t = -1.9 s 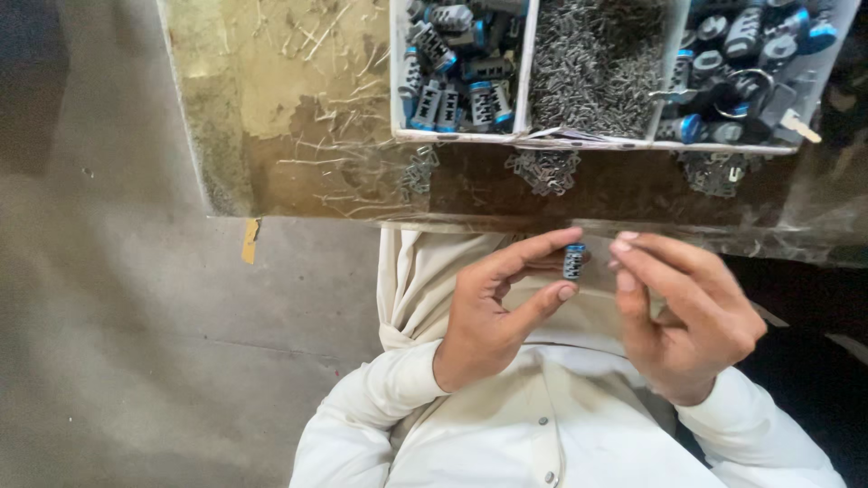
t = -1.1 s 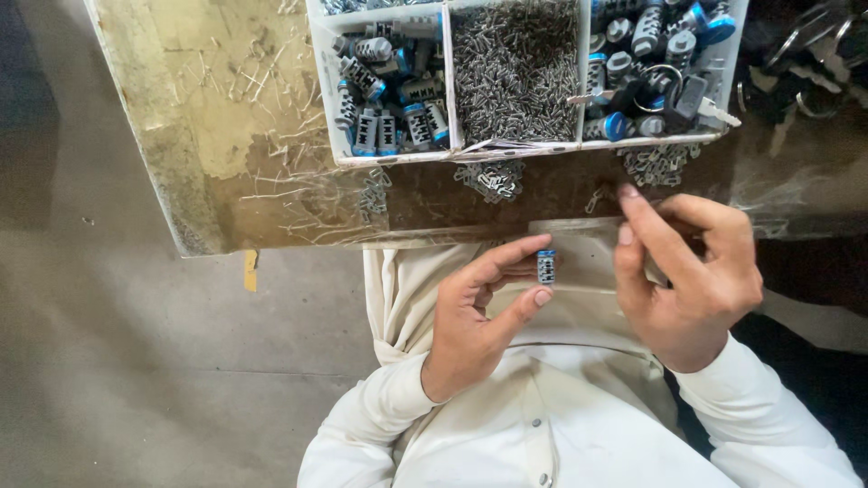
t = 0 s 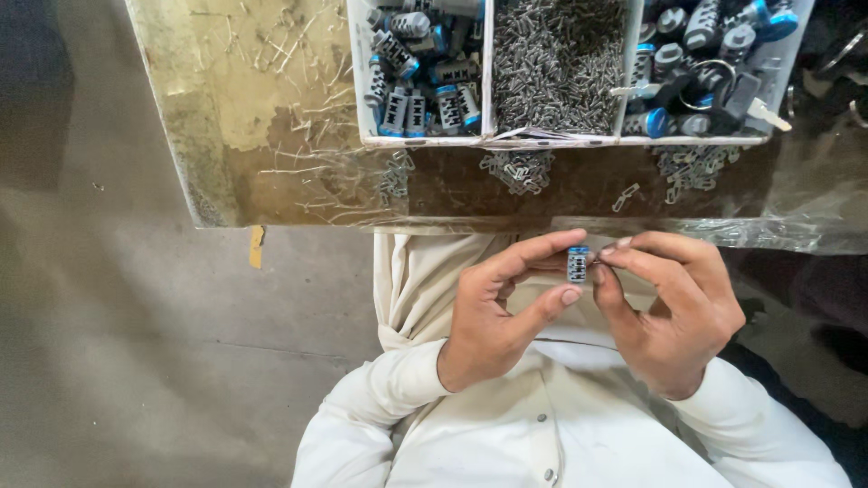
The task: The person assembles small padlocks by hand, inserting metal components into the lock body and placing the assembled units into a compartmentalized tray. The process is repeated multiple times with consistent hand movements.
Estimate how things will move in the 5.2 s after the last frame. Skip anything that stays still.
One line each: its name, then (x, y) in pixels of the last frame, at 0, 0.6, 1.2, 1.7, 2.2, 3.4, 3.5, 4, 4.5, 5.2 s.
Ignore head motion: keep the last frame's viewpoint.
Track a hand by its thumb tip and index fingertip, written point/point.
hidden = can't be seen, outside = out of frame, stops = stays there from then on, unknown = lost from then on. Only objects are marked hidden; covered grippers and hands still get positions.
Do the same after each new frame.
grey lock cylinder with blue cap: (576, 264) (571, 262) (571, 263) (575, 267) (565, 259) (568, 264) (576, 267) (563, 288) (549, 281) (549, 285)
black-headed keys on a ring: (716, 92) (716, 92) (716, 92) (716, 92) (716, 92) (716, 92) (716, 92) (716, 92) (705, 290) (632, 286)
left hand: (573, 294)/(574, 235) (568, 294)/(568, 233) (569, 294)/(569, 234) (571, 298)/(573, 236) (565, 291)/(562, 231) (564, 297)/(566, 234) (563, 298)/(572, 238) (557, 307)/(559, 270) (546, 303)/(551, 264) (542, 300)/(553, 270)
right hand: (603, 268)/(619, 253) (621, 268)/(615, 248) (586, 280)/(598, 268) (590, 276)/(606, 268) (623, 230)/(635, 215) (613, 282)/(614, 262) (594, 269)/(607, 239) (639, 240)/(659, 198) (724, 238)/(710, 238) (610, 284)/(616, 260)

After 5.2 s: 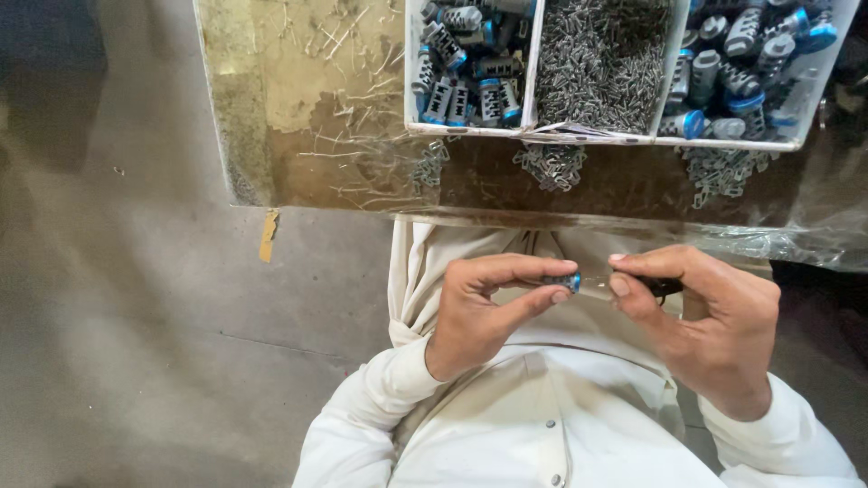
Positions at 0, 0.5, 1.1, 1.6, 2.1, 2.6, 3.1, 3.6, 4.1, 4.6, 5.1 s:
grey lock cylinder with blue cap: (562, 282) (565, 290) (571, 301) (518, 299) hidden hidden hidden hidden hidden hidden hidden
black-headed keys on a ring: (643, 285) (598, 300) (588, 300) (554, 296) hidden hidden hidden hidden hidden hidden hidden
grey lock cylinder with blue cap: hidden hidden hidden hidden hidden (593, 204) (637, 7) (640, 30) (633, 48) (637, 47) (632, 40)
left hand: (554, 296)/(565, 268) (556, 293)/(564, 277) (558, 300)/(570, 283) (500, 210)/(481, 173) (488, 71)/(487, 54) (575, 244)/(589, 155) (616, 57)/outside (607, 87)/outside (612, 99)/(649, 11) (618, 97)/(654, 8) (609, 89)/(643, 1)
right hand: (621, 283)/(628, 260) (608, 304)/(622, 287) (595, 303)/(604, 283) (543, 308)/(529, 277) (623, 207)/(630, 152) (606, 218)/(623, 191) (622, 93)/(638, 60) (648, 73)/(669, 55) (655, 68)/(677, 63) (644, 119)/(660, 79) (651, 90)/(665, 71)

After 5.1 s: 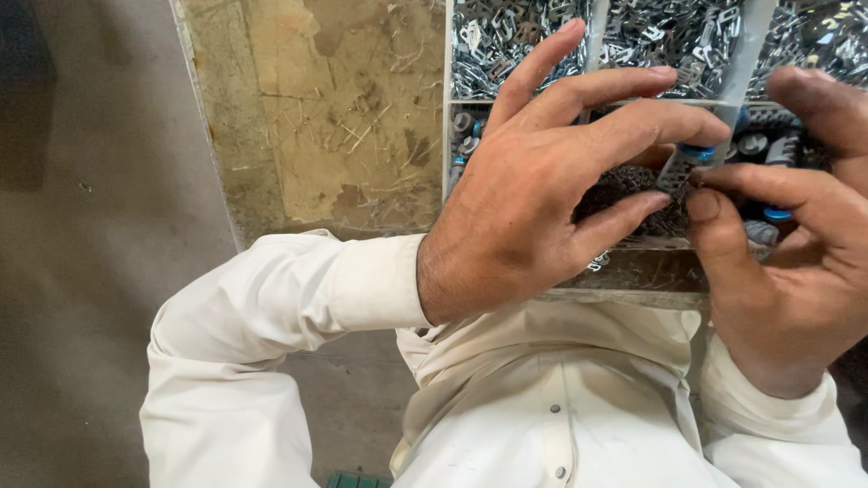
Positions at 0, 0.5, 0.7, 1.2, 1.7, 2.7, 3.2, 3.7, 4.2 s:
grey lock cylinder with blue cap: (685, 168) (688, 178) (686, 182) (692, 181) (685, 168) (685, 188) (693, 188) (690, 192) (694, 186)
left hand: (652, 207)/(705, 137) (658, 212)/(716, 150) (659, 208)/(722, 152) (661, 222)/(715, 149) (662, 203)/(722, 138) (653, 207)/(724, 156) (659, 212)/(731, 155) (663, 223)/(732, 156) (668, 221)/(727, 151)
right hand: (694, 199)/(711, 181) (690, 206)/(707, 200) (690, 201)/(707, 200) (694, 194)/(718, 194) (671, 219)/(699, 194) (702, 207)/(718, 206) (717, 205)/(723, 202) (725, 210)/(734, 197) (682, 215)/(702, 199)

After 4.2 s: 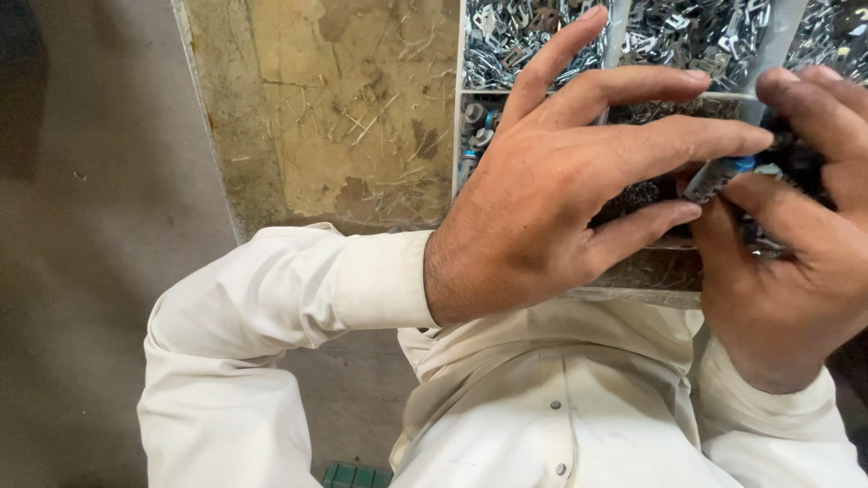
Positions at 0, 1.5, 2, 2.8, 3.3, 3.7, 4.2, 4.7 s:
grey lock cylinder with blue cap: (717, 178) (675, 140) (618, 387) (601, 369) (595, 344) (597, 336) (592, 326) (598, 336)
black-headed keys on a ring: hidden hidden outside (852, 142) (830, 187) stops
left hand: (688, 214)/(757, 140) (642, 188)/(691, 108) (612, 413)/(624, 364) (599, 398)/(609, 341) (594, 373)/(600, 316) (595, 366)/(600, 312) (595, 356)/(593, 298) (593, 365)/(602, 309)
right hand: (696, 209)/(719, 193) (773, 223)/(803, 183) outside (867, 177)/outside (767, 294)/(780, 279) (722, 285)/(746, 268) (626, 323)/(643, 321) (623, 342)/(635, 329)

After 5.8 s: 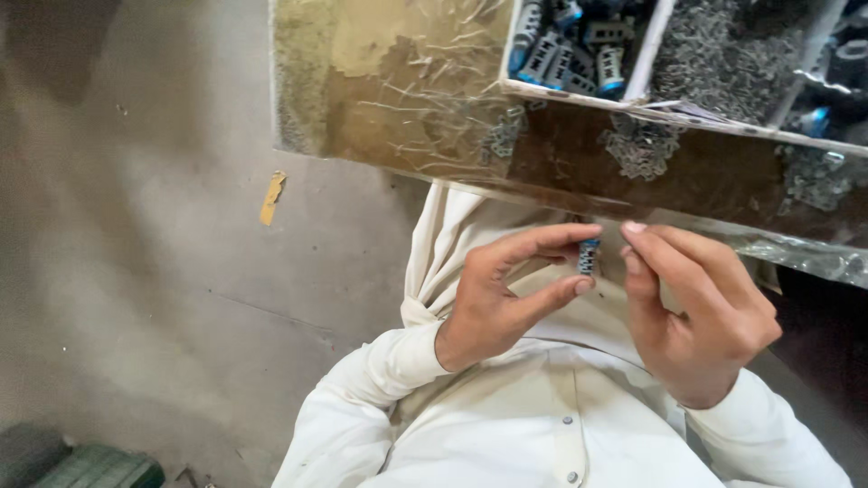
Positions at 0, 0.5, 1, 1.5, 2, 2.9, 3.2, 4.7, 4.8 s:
grey lock cylinder with blue cap: (587, 256) (501, 228) (538, 223) (569, 237) (549, 231) (587, 241) (595, 249) (611, 257) (610, 255)
left hand: (585, 288)/(590, 228) (509, 260)/(499, 204) (541, 254)/(539, 197) (568, 270)/(571, 206) (550, 263)/(550, 202) (582, 275)/(588, 211) (591, 282)/(597, 218) (607, 286)/(613, 224) (607, 287)/(615, 224)
right hand: (625, 240)/(631, 219) (540, 171)/(543, 117) (565, 229)/(578, 210) (598, 246)/(610, 230) (580, 207)/(579, 174) (609, 254)/(624, 240) (610, 260)/(615, 240) (626, 270)/(644, 255) (621, 268)/(638, 252)

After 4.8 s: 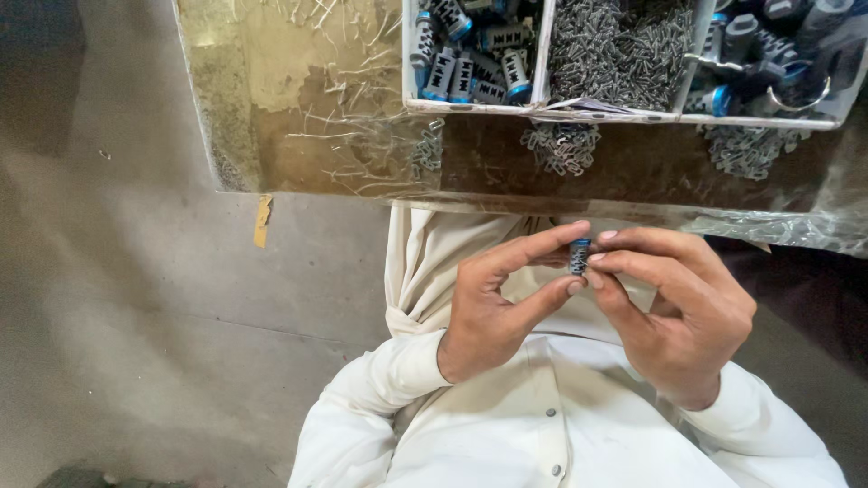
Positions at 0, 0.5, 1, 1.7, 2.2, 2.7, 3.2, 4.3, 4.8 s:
grey lock cylinder with blue cap: (578, 256) (568, 250) (577, 250) (579, 251) (588, 254) (557, 245) (560, 247) (571, 254) (586, 254)
left hand: (578, 288)/(579, 224) (572, 283)/(571, 221) (577, 284)/(578, 223) (578, 284)/(579, 223) (581, 289)/(590, 225) (562, 279)/(557, 215) (560, 280)/(556, 215) (570, 289)/(570, 222) (570, 282)/(581, 242)
right hand: (591, 267)/(604, 250) (678, 225)/(684, 198) (682, 215)/(696, 195) (614, 271)/(630, 254) (595, 268)/(615, 256) (599, 217)/(595, 193) (584, 262)/(600, 248) (584, 264)/(598, 253) (598, 266)/(614, 231)

